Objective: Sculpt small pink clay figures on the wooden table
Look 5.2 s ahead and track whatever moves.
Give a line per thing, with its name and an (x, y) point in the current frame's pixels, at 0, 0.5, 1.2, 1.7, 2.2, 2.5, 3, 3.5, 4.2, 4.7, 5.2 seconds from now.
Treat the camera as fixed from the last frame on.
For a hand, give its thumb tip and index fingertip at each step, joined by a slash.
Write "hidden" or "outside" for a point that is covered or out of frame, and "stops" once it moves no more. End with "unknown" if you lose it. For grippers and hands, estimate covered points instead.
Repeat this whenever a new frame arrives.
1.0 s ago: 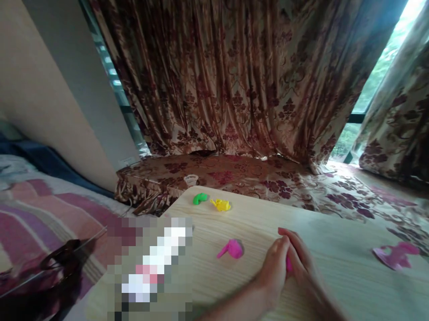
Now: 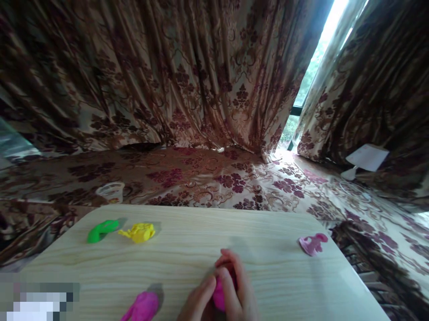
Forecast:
bright pink clay ball: (220, 293) (206, 301) outside (236, 311) (216, 291) (212, 298) (214, 302) (212, 308) outside outside (188, 311)
left hand: (213, 279)/(224, 271) (207, 288)/(211, 305) (184, 271)/(203, 299) (217, 302)/(232, 307) (210, 297)/(219, 278) (217, 313)/(221, 283) (206, 299)/(217, 285) (206, 309)/(217, 293) (199, 292)/(216, 310) (198, 289)/outside (189, 272)/(197, 290)
right hand: (226, 272)/(224, 254) (236, 273)/(226, 261) outside/(183, 305) (252, 270)/(235, 300) (227, 280)/(218, 269) (224, 283)/(217, 282) (227, 292)/(220, 294) (218, 309)/(214, 304) outside/(208, 312) (221, 311)/(211, 284) outside/(200, 298)

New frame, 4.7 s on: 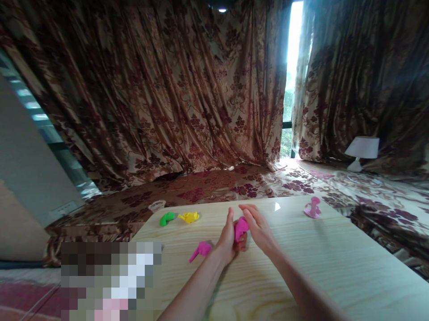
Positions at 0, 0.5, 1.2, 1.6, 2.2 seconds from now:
bright pink clay ball: (241, 228) (230, 227) (258, 214) (252, 217) (240, 222)
left hand: (233, 210)/(245, 227) (227, 209)/(233, 218) (232, 209)/(251, 218) (238, 215)/(255, 218) (238, 210)/(247, 203)
right hand: (245, 213)/(239, 209) (238, 222)/(235, 206) (251, 206)/(248, 215) (243, 214)/(240, 221) (250, 219)/(247, 204)

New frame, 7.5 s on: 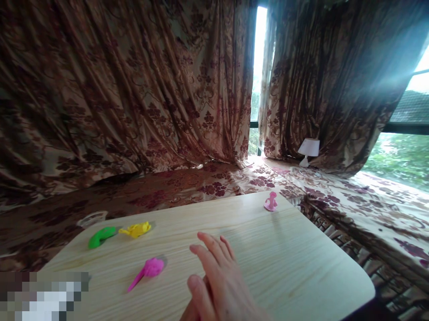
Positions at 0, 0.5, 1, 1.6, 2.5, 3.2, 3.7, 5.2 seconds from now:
bright pink clay ball: hidden hidden (211, 247) (224, 228) stops
right hand: (199, 287)/(194, 253) (170, 297)/(164, 257) (279, 216)/(273, 203) (275, 203)/(274, 196) (276, 200)/(274, 199) stops

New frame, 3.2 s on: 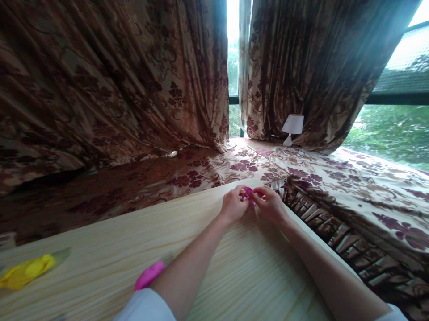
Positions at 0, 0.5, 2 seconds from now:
left hand: (249, 198)/(249, 190) (243, 203)/(247, 202) (247, 210)/(246, 203)

